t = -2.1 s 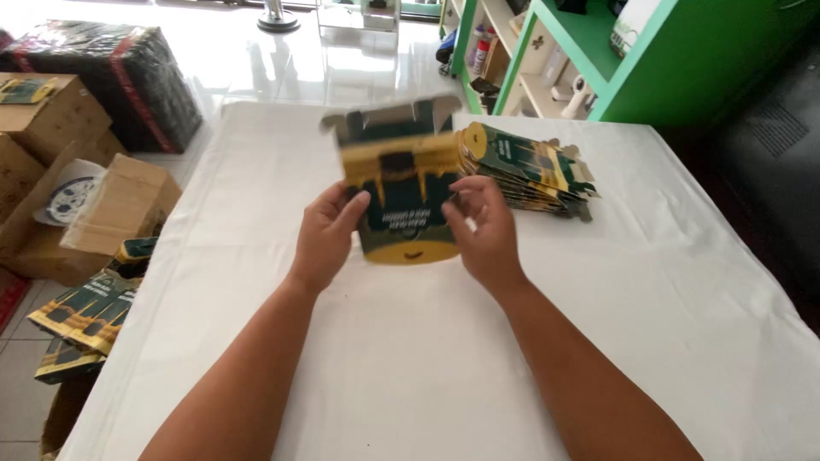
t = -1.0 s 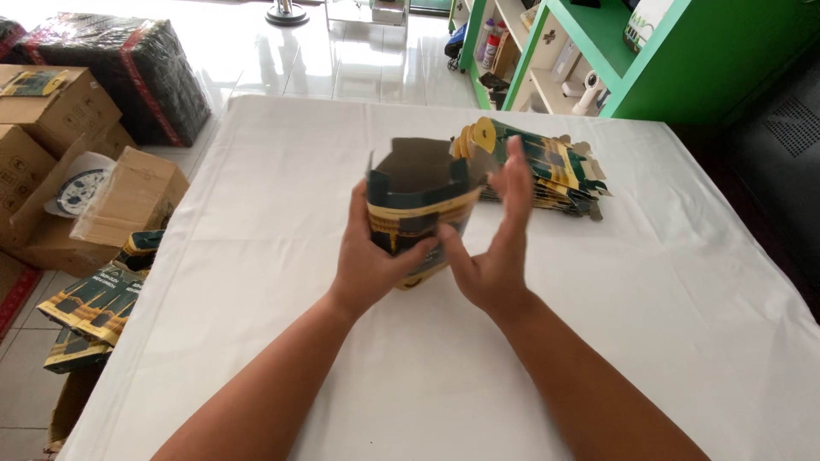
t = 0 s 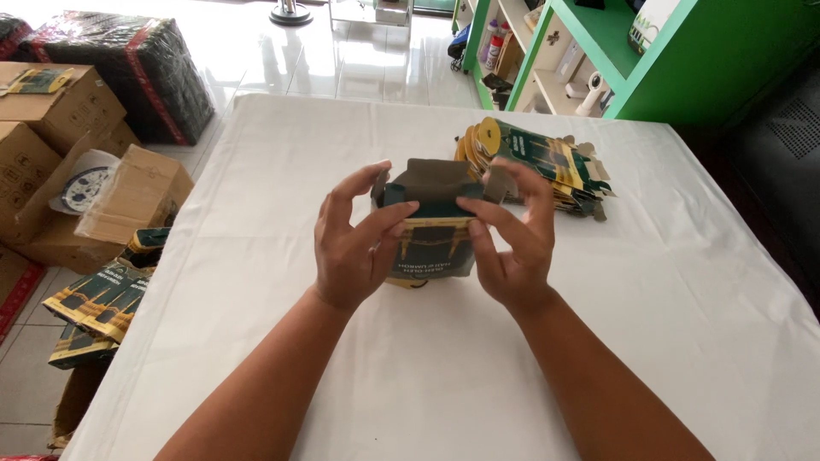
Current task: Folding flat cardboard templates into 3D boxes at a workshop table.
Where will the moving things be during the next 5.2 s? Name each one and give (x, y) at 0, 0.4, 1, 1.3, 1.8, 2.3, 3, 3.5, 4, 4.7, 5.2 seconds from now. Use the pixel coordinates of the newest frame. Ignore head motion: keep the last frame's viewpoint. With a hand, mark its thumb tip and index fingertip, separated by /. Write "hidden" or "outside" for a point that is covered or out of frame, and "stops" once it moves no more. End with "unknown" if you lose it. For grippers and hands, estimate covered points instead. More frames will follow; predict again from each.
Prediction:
green and yellow cardboard box template: (432, 225) (423, 222) (428, 220) (429, 219) (427, 211) (437, 203) (431, 207) (425, 196) (435, 209) (442, 218) (442, 220)
left hand: (400, 222)/(415, 211) (418, 222)/(430, 205) (416, 247)/(419, 220) (422, 253)/(422, 233) (396, 223)/(377, 162) (446, 262)/(414, 215) (427, 247)/(415, 232) (428, 238)/(408, 210) (412, 227)/(413, 214) (423, 243)/(400, 243) (423, 244)/(401, 245)
right hand: (480, 226)/(461, 208) (438, 251)/(480, 199) (433, 247)/(435, 222) (430, 254)/(428, 228) (445, 238)/(475, 213) (446, 244)/(437, 215) (441, 244)/(446, 238) (435, 291)/(414, 227) (452, 224)/(453, 211) (442, 224)/(452, 238) (445, 219)/(442, 213)

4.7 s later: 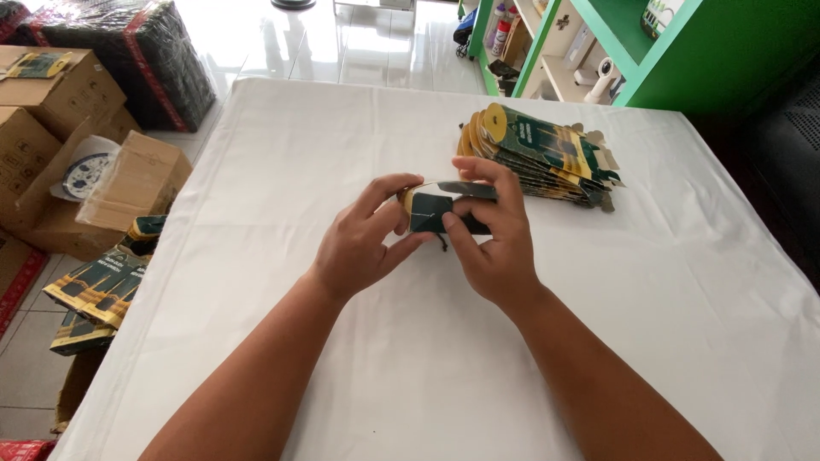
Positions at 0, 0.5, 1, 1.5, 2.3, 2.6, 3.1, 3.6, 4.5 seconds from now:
green and yellow cardboard box template: (445, 207) (445, 210) (444, 198) (428, 206) (424, 184) (421, 191) (437, 214) (448, 224) (439, 207)
left hand: (424, 233)/(401, 233) (425, 235)/(401, 235) (425, 224)/(398, 216) (443, 218)/(441, 195) (407, 202)/(384, 169) (394, 197)/(340, 158) (454, 274)/(429, 217) (455, 280)/(436, 232) (456, 261)/(419, 212)
right hand: (444, 213)/(454, 228) (447, 208)/(444, 202) (487, 199)/(460, 181) (445, 211)/(452, 197) (454, 207)/(468, 174) (436, 231)/(465, 183) (457, 233)/(457, 161) (450, 224)/(469, 177) (446, 221)/(465, 166)

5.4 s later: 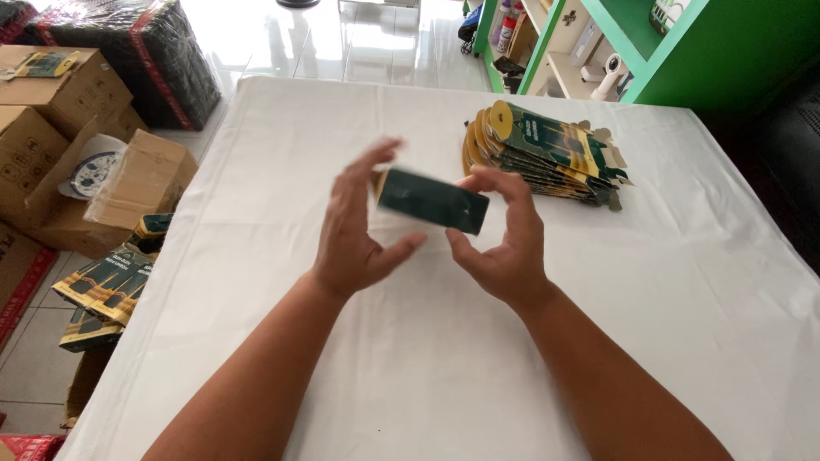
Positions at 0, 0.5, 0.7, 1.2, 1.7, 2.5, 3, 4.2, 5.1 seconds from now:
green and yellow cardboard box template: (432, 201) (440, 222) (443, 216) (438, 145) (448, 174) (419, 196) (424, 210) stops
left hand: (428, 236)/(391, 148) (445, 266)/(422, 205) (453, 253)/(428, 194) (390, 177)/(379, 160) (438, 220)/(353, 126) (439, 236)/(379, 143) (445, 247)/(401, 153) (412, 208)/(409, 184) (409, 209)/(399, 183)
right hand: (448, 227)/(476, 168) (458, 248)/(468, 201) (460, 244)/(474, 201) (483, 177)/(513, 151) (477, 186)/(522, 147) (492, 200)/(477, 178) (457, 217)/(454, 212) (455, 212)/(464, 179) (453, 211)/(464, 179)

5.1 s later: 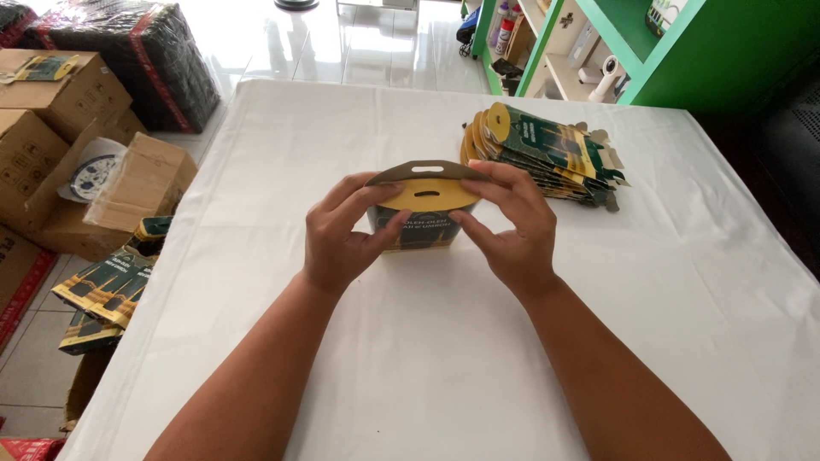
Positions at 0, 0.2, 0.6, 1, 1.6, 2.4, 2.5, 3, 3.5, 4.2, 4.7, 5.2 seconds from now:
green and yellow cardboard box template: (425, 206) (431, 208) (433, 213) (434, 210) (448, 194) (135, 272) hidden hidden hidden hidden hidden hidden
green and yellow cardboard box template: (551, 140) (551, 140) (551, 140) (551, 140) (551, 140) (551, 140) (551, 140) (551, 140) (550, 136) (481, 148) (443, 171) (419, 183)
left hand: (408, 211)/(398, 184) (412, 214)/(372, 150) (414, 215)/(404, 223) (431, 218)/(432, 203) (429, 241)/(414, 203) (107, 248)/(48, 242) (143, 212)/(115, 200) (425, 240)/(425, 215) (424, 237)/(422, 214) (373, 170)/(391, 152) (423, 198)/(411, 171) (445, 218)/(381, 148)
right hand: (452, 212)/(462, 180) (449, 216)/(475, 162) (443, 222)/(465, 207) (430, 218)/(430, 182) (438, 226)/(495, 166) (414, 261)/(410, 242) (408, 260)/(409, 242) (496, 179)/(500, 166) (543, 177)/(549, 164) (520, 173)/(518, 158) (467, 193)/(472, 159) (444, 215)/(460, 153)

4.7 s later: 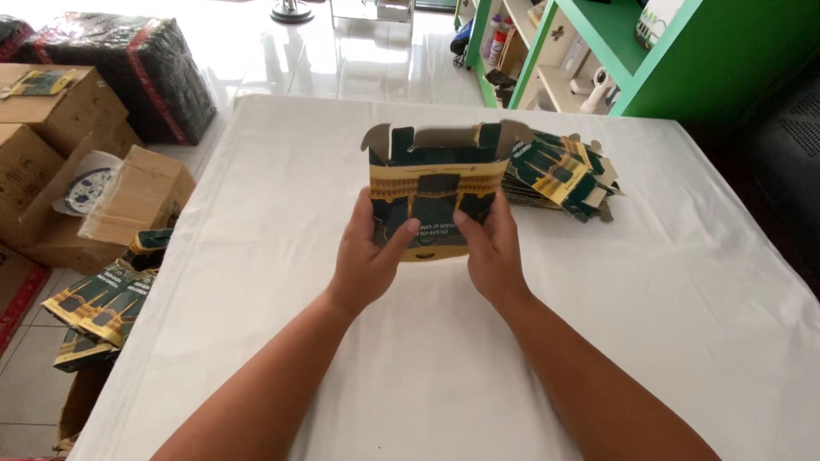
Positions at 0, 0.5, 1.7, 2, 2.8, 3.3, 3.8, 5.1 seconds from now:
green and yellow cardboard box template: (436, 192) (413, 205) (426, 220) (425, 215) (431, 220) (429, 216) (455, 200) (431, 195)
left hand: (417, 219)/(404, 194) (439, 239)/(375, 171) (387, 211)/(400, 198) (427, 239)/(447, 212) (429, 263)/(422, 249) (401, 254)/(350, 157) (431, 250)/(439, 226) (436, 253)/(423, 227)
right hand: (460, 213)/(464, 179) (438, 235)/(452, 175) (477, 240)/(455, 210) (429, 263)/(451, 228) (444, 260)/(447, 236) (420, 277)/(450, 229) (471, 228)/(453, 213) (440, 282)/(429, 232)

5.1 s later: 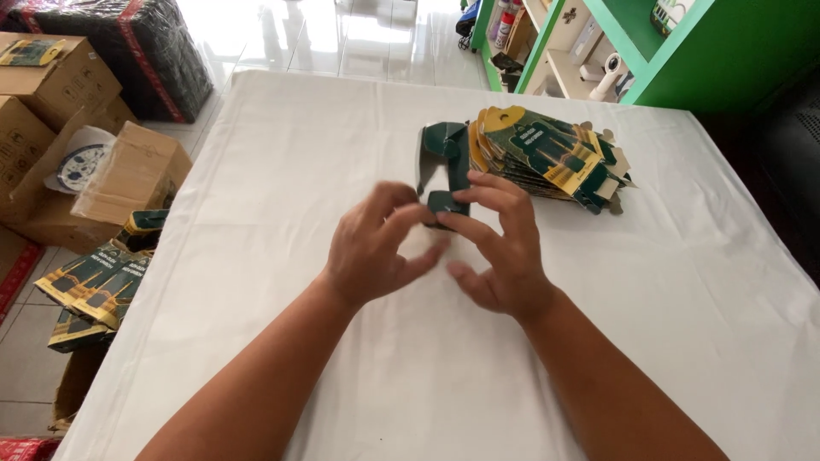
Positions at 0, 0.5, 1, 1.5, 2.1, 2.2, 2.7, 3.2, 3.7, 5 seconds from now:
green and yellow cardboard box template: (443, 179) (440, 193) (461, 214) (463, 211) (464, 210) (463, 209) (443, 201) (441, 204) (439, 208) (424, 188)
left hand: (445, 240)/(432, 213) (412, 212)/(418, 197) (434, 225)/(446, 200) (440, 236)/(442, 213) (443, 233)/(439, 215) (440, 230)/(437, 214) (440, 223)/(447, 198) (450, 227)/(448, 205) (446, 226)/(445, 216) (438, 265)/(407, 166)
right hand: (450, 271)/(440, 218) (485, 223)/(479, 177) (443, 224)/(452, 216) (457, 205)/(464, 206) (455, 217)/(465, 212) (454, 220)/(465, 215) (489, 211)/(463, 183) (457, 215)/(444, 180) (465, 211)/(449, 192) (456, 247)/(442, 193)

